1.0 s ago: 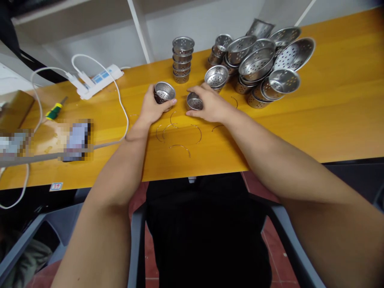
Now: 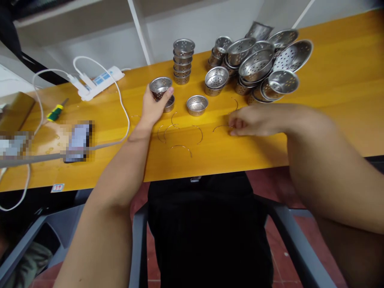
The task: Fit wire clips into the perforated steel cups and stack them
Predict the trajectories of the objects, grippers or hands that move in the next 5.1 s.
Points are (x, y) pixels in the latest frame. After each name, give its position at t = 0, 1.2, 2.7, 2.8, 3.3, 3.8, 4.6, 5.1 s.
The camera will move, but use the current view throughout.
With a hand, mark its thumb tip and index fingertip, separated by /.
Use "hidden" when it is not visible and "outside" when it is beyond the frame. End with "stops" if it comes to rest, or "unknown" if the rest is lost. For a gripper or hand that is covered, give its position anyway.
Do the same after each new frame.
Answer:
perforated steel cup: (161, 88) (162, 89) (173, 89) (174, 90) (178, 92) (177, 94) (181, 98) (176, 97)
curved wire clip: (220, 126) (168, 132) (185, 80) (185, 80) (187, 80) (185, 86) (185, 89) (181, 94)
left hand: (172, 88)/(163, 84) (172, 89)/(163, 86) (177, 107)/(171, 79) (177, 108)/(171, 80) (186, 110)/(176, 82) (182, 114)/(176, 84) (195, 117)/(183, 89) (183, 110)/(182, 93)
right hand: (233, 131)/(234, 132) (176, 142)/(170, 137) (180, 82)/(184, 83) (179, 82)/(184, 84) (180, 81)/(185, 82) (178, 89)/(182, 90) (177, 90)/(183, 90) (176, 94)/(186, 94)

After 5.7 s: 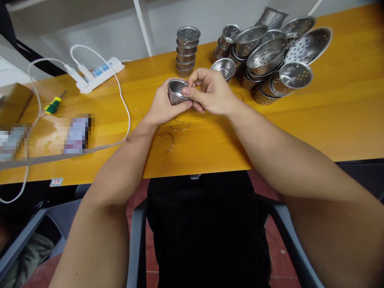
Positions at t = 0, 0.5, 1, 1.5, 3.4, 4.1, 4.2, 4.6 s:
perforated steel cup: (196, 104) (196, 104) (196, 104) (196, 104) (196, 100) (199, 99) (198, 99) (187, 87)
perforated steel cup: (178, 91) (176, 89) (173, 83) (177, 80) (195, 82) stops
left hand: (191, 106)/(184, 86) (191, 103)/(181, 83) (188, 92)/(173, 71) (191, 96)/(175, 69) unknown
right hand: (171, 95)/(191, 89) (173, 91)/(186, 84) (175, 99)/(173, 85) (169, 105)/(168, 88) (182, 97)/(188, 90) (183, 99)/(194, 86) (182, 110)/(192, 88) (174, 106)/(174, 89)

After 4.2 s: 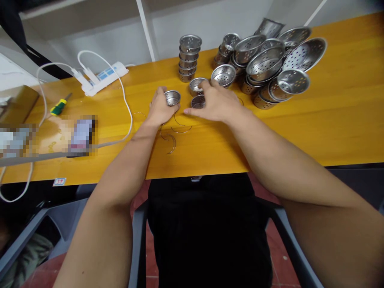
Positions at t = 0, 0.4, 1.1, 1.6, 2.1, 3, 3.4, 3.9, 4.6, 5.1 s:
perforated steel cup: (199, 102) (189, 91) (162, 84) (163, 85) (164, 86) (165, 87) (165, 87) (165, 87) (169, 84) (173, 86)
curved wire clip: hidden hidden hidden hidden hidden hidden (186, 121) (175, 125) (199, 83) (199, 85)
left hand: (183, 102)/(170, 90) (190, 110)/(186, 78) (179, 85)/(161, 79) (177, 88)/(161, 83) (177, 89)/(162, 83) (178, 90)/(164, 84) (178, 90)/(164, 84) (179, 90)/(165, 83) (180, 83)/(177, 79) (178, 82)/(182, 82)
right hand: (183, 113)/(194, 92) (176, 110)/(176, 92) (175, 127)/(169, 115) (176, 135)/(173, 133) (179, 130)/(178, 133) (195, 134)/(194, 133) (189, 134)/(190, 132) (189, 126)/(184, 123) (188, 84)/(196, 88) (194, 90)/(201, 90)

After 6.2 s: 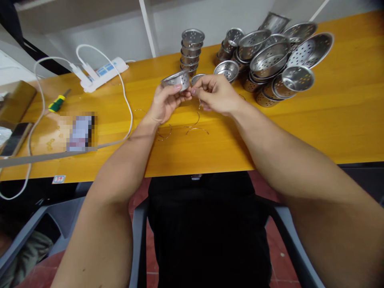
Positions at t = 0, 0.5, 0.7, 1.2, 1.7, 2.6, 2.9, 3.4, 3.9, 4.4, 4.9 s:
perforated steel cup: (176, 82) (173, 80) (171, 79) (179, 80) (182, 84) (184, 88) (183, 88) (186, 91) (183, 91) (182, 93) (182, 94)
curved wire clip: (199, 102) (196, 103) (196, 88) (196, 75) (196, 73) (195, 73) (191, 76) (193, 80) (192, 83) (187, 87) (186, 91)
left hand: (180, 77)/(183, 85) (169, 69)/(183, 83) (181, 75)/(177, 78) (190, 94)/(177, 69) (197, 95)/(181, 71) (200, 101)/(186, 77) (195, 105)/(184, 78) (197, 113)/(187, 79) (187, 89)/(188, 88) (173, 79)/(186, 87) (178, 81)/(185, 87)
right hand: (178, 91)/(195, 95) (181, 93)/(193, 94) (184, 86)/(195, 89) (184, 76)/(197, 77) (185, 75)/(197, 76) (190, 74)/(194, 75) (184, 80)/(192, 81) (184, 85)/(192, 85) (185, 77)/(192, 84) (178, 96)/(193, 89) (181, 100)/(191, 92)

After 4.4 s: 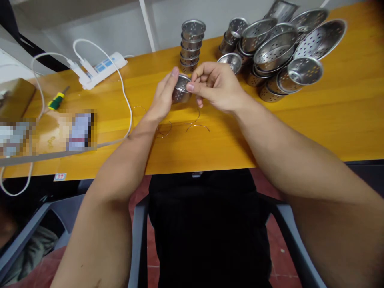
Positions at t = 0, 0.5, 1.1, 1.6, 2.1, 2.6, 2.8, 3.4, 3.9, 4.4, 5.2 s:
perforated steel cup: (181, 89) (182, 90) (178, 82) (182, 81) (208, 54) (217, 54) (209, 58) (229, 61) stops
perforated steel cup: (202, 78) (202, 78) (202, 78) (202, 78) (202, 78) (202, 78) (202, 78) (202, 78) (202, 78) (195, 87) (174, 77)
left hand: (172, 74)/(187, 82) (177, 76)/(185, 82) (173, 68)/(180, 76) (180, 78)/(183, 74) (181, 80)/(184, 69) unknown
right hand: (177, 91)/(193, 84) (180, 95)/(191, 87) (180, 87)/(186, 79) (173, 104)/(175, 94) (199, 73)/(201, 69) (208, 69)/(208, 56) (202, 72)/(201, 58) (216, 88)/(220, 67) (209, 70)/(197, 60) (192, 93)/(190, 90) (196, 126)/(188, 120)

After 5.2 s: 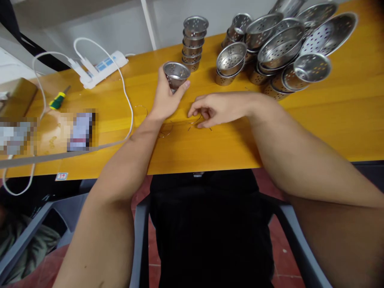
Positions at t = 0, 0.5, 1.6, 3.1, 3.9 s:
perforated steel cup: (176, 75) (177, 70) (179, 72) (328, 56) (330, 56)
perforated steel cup: (174, 91) (174, 91) (174, 91) (174, 87) (173, 76)
left hand: (193, 80)/(181, 59) (188, 84)/(172, 59) (190, 82)/(175, 65) (182, 99)/(164, 74) (184, 82)/(170, 66)
right hand: (198, 126)/(190, 119) (188, 123)/(186, 126) (188, 87)/(183, 76) (314, 87)/(316, 69) (199, 130)/(191, 117)

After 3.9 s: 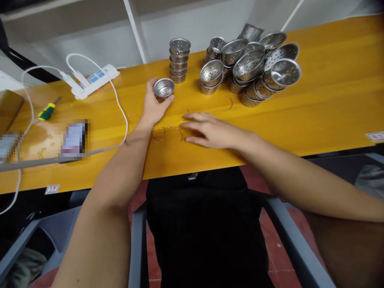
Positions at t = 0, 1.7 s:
perforated steel cup: (164, 90) (149, 84)
left hand: (174, 93)/(160, 79) (158, 84)/(145, 75)

